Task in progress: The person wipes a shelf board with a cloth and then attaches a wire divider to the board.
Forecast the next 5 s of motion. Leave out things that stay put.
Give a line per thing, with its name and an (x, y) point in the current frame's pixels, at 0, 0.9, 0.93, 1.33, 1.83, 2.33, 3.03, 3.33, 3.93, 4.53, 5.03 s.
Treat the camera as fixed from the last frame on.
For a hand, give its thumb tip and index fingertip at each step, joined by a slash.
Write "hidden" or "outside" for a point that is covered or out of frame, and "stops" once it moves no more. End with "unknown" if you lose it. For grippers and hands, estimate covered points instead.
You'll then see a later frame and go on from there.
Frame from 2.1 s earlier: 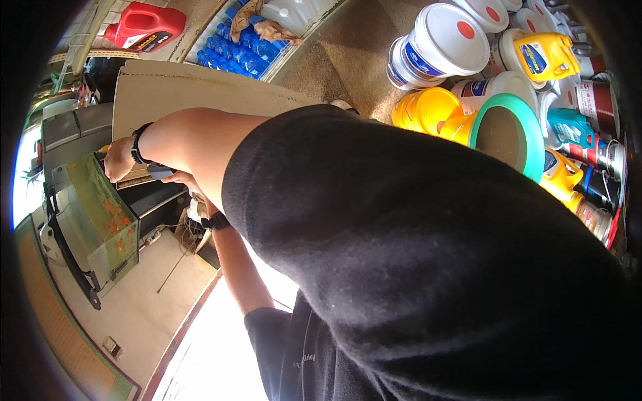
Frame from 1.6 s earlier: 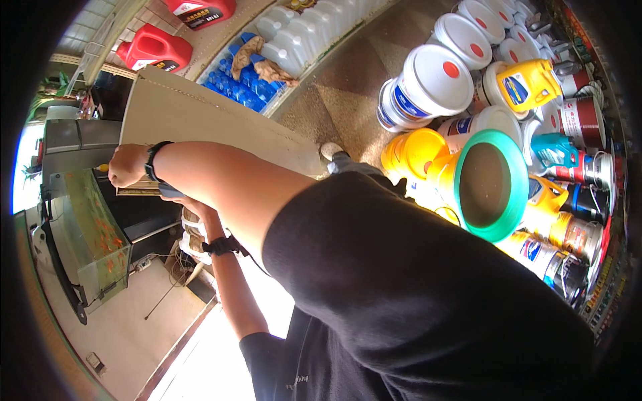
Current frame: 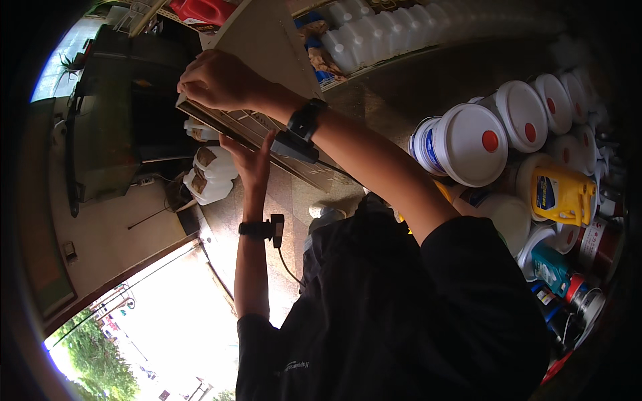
long cream shelf board: (273, 75) (212, 179) (210, 181) (214, 180) (249, 173) (273, 160) (270, 139) (267, 138) (280, 129) (274, 133) (274, 136)
cream wire divider: (256, 128) (256, 128) (256, 128) (256, 128) (256, 128) (256, 128) (307, 141) (312, 138) (315, 133) (305, 137) (305, 142)
left hand: (264, 133)/(220, 128) (175, 127)/(192, 109) (171, 127)/(192, 110) (163, 131)/(193, 111) (222, 119)/(231, 88) (272, 118)/(270, 73) (234, 78)/(228, 51) (242, 84)/(245, 49) (250, 61)/(256, 32) (235, 72)/(240, 42) (232, 79)/(238, 46)
right hand: (185, 90)/(184, 91) (182, 135)/(186, 128) (182, 135)/(185, 128) (178, 142)/(183, 135) (226, 128)/(219, 118) (274, 132)/(285, 87) (295, 137)/(297, 129) (308, 151)/(314, 148) (312, 144)/(316, 146) (306, 145)/(303, 146) (304, 153)/(299, 154)

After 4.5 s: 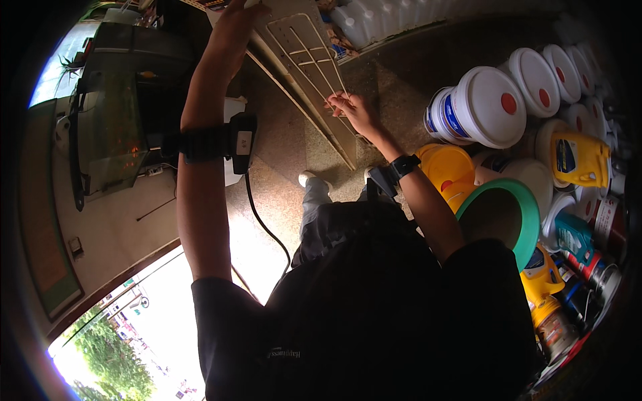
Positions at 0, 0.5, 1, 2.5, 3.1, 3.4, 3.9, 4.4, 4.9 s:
long cream shelf board: (304, 75) (305, 76) (298, 84) (308, 84) (327, 81) (310, 76) (307, 73) (302, 72) (297, 76)
cream wire divider: (329, 95) (329, 99) (324, 100) (345, 102) (340, 114) (378, 109) (358, 92) (357, 95) (332, 89)
left hand: (265, 13)/outside (262, 17)/outside (256, 26)/outside (288, 19)/outside (304, 11)/outside (273, 16)/outside (280, 16)/outside (268, 15)/outside (253, 15)/outside
right hand: (332, 100)/(328, 102) (330, 106)/(324, 110) (324, 109)/(326, 110) (340, 122)/(341, 119) (339, 135)/(339, 134) (361, 122)/(361, 120) (343, 103)/(345, 104) (340, 90)/(339, 101) (324, 89)/(327, 100)

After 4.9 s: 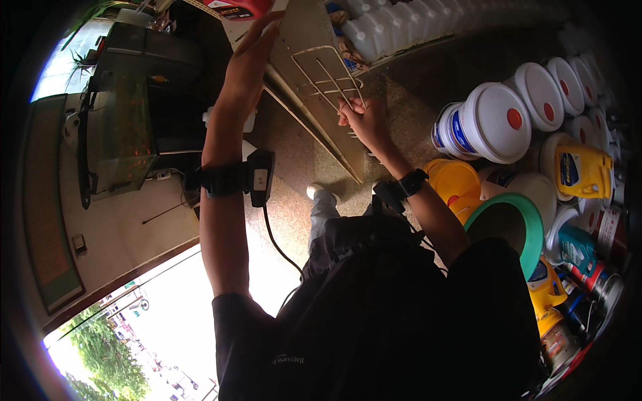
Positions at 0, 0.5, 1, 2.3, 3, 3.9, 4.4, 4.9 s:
long cream shelf board: (316, 90) (316, 92) (317, 90) (331, 97) (355, 97) (344, 95) (338, 96) (334, 95)
cream wire divider: (343, 102) (338, 105) (329, 110) (340, 118) (375, 122) (359, 112) (356, 107) (354, 108)
left hand: (276, 28)/(286, 13) (275, 32)/(289, 14) (275, 33)/(290, 16) (294, 35)/(312, 18) (360, 23)/(372, 15) (317, 16)/(331, 5) (331, 76)/(322, 57) (326, 66)/(314, 49)
right hand: (339, 104)/(342, 115) (334, 113)/(336, 122) (328, 117)/(331, 122) (332, 124)/(332, 122) (361, 131)/(361, 129) (345, 118)/(355, 126) (342, 112)/(344, 115) (349, 125)/(354, 126)

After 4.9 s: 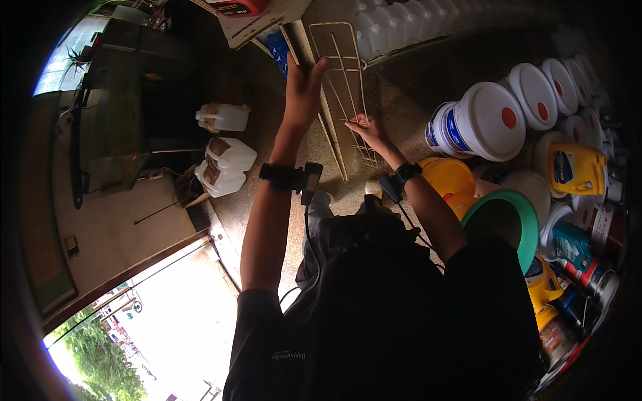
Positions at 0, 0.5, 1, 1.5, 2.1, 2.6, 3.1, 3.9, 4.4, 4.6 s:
long cream shelf board: (334, 90) (339, 89) (338, 87) (338, 85) (334, 86) (327, 90) (327, 92) (334, 98) (342, 101) (342, 99)
cream wire divider: (351, 105) (350, 102) (348, 103) (349, 100) (347, 104) (337, 103) (337, 103) (342, 112) (353, 114) (353, 114)
left hand: (327, 62)/(315, 44) (330, 56)/(316, 42) (323, 55)/(313, 43) (324, 53)/(314, 41) (319, 57)/(307, 44) (303, 64)/(290, 44) (314, 66)/(300, 55) (322, 80)/(306, 68) (333, 85)/(316, 75) (335, 81)/(318, 72)
right hand: (346, 122)/(350, 124) (347, 123)/(351, 126) (343, 128)/(345, 131) (342, 128)/(346, 132) (340, 130)/(345, 134) (333, 129)/(338, 132) (331, 127)/(336, 131) (339, 148)/(342, 145) (350, 165)/(353, 156) (347, 156)/(351, 156)

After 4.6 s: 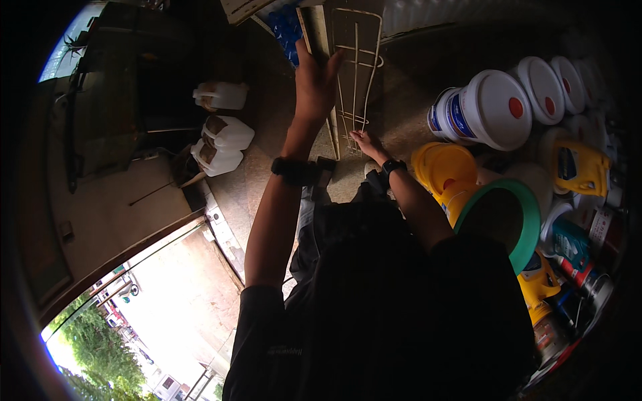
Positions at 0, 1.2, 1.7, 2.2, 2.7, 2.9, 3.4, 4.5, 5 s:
long cream shelf board: (346, 72) (356, 63) (357, 64) (336, 68) (288, 98) (252, 102) (247, 101) (344, 84) (332, 80)
cream wire divider: (355, 92) (360, 89) (360, 84) (338, 83) (294, 109) (259, 112) (255, 110) (352, 98) (343, 95)
left hand: (340, 53)/(321, 43) (357, 48)/(339, 33) (352, 41)/(331, 34) (314, 54)/(300, 42) (279, 69)/(255, 51) (267, 75)/(251, 62) (258, 91)/(245, 80) (355, 121)/(367, 113) (338, 115)/(343, 112)
right hand: (348, 135)/(351, 136) (342, 138)/(346, 127) (356, 136)/(359, 119) outside (210, 71)/(206, 48) (200, 80)/(195, 64) (182, 71)/(186, 64) outside outside

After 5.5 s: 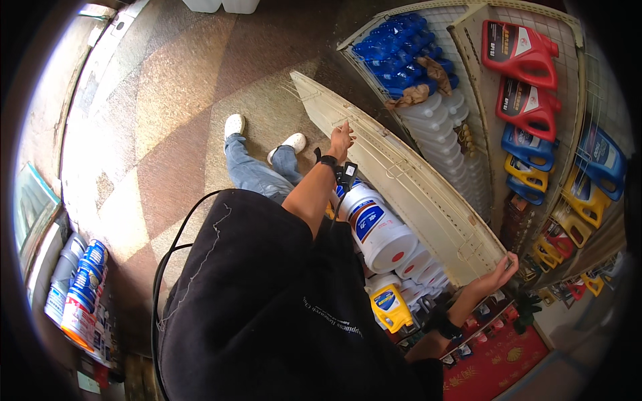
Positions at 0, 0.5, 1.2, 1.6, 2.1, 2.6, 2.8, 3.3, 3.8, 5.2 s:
long cream shelf board: (401, 178) (403, 178) (395, 178) (386, 177) (387, 179) (329, 144) (314, 134) (319, 122) (317, 122) (258, 83)
cream wire divider: (401, 168) (410, 164) (384, 187) (376, 195) (364, 198) (320, 173) (310, 164) (317, 145) (318, 144) (242, 79)
left hand: (347, 120)/(349, 128) (346, 114)/(353, 126) (336, 105)/(314, 118) (320, 126)/(327, 122) (302, 145)/(310, 131) (252, 127)/(254, 116) (242, 111)/(245, 110) (267, 120)/(242, 118) (299, 113)/(268, 122) (265, 90)/(249, 92)
right hand: (508, 259)/(509, 253) (511, 255)/(515, 248) (492, 285)/(501, 268) (489, 281)/(489, 280) (481, 282)/(484, 282) (461, 239)/(466, 243) (449, 213)/(455, 212) (452, 177)/(452, 172) (435, 175)/(430, 177) (283, 86)/(290, 80)

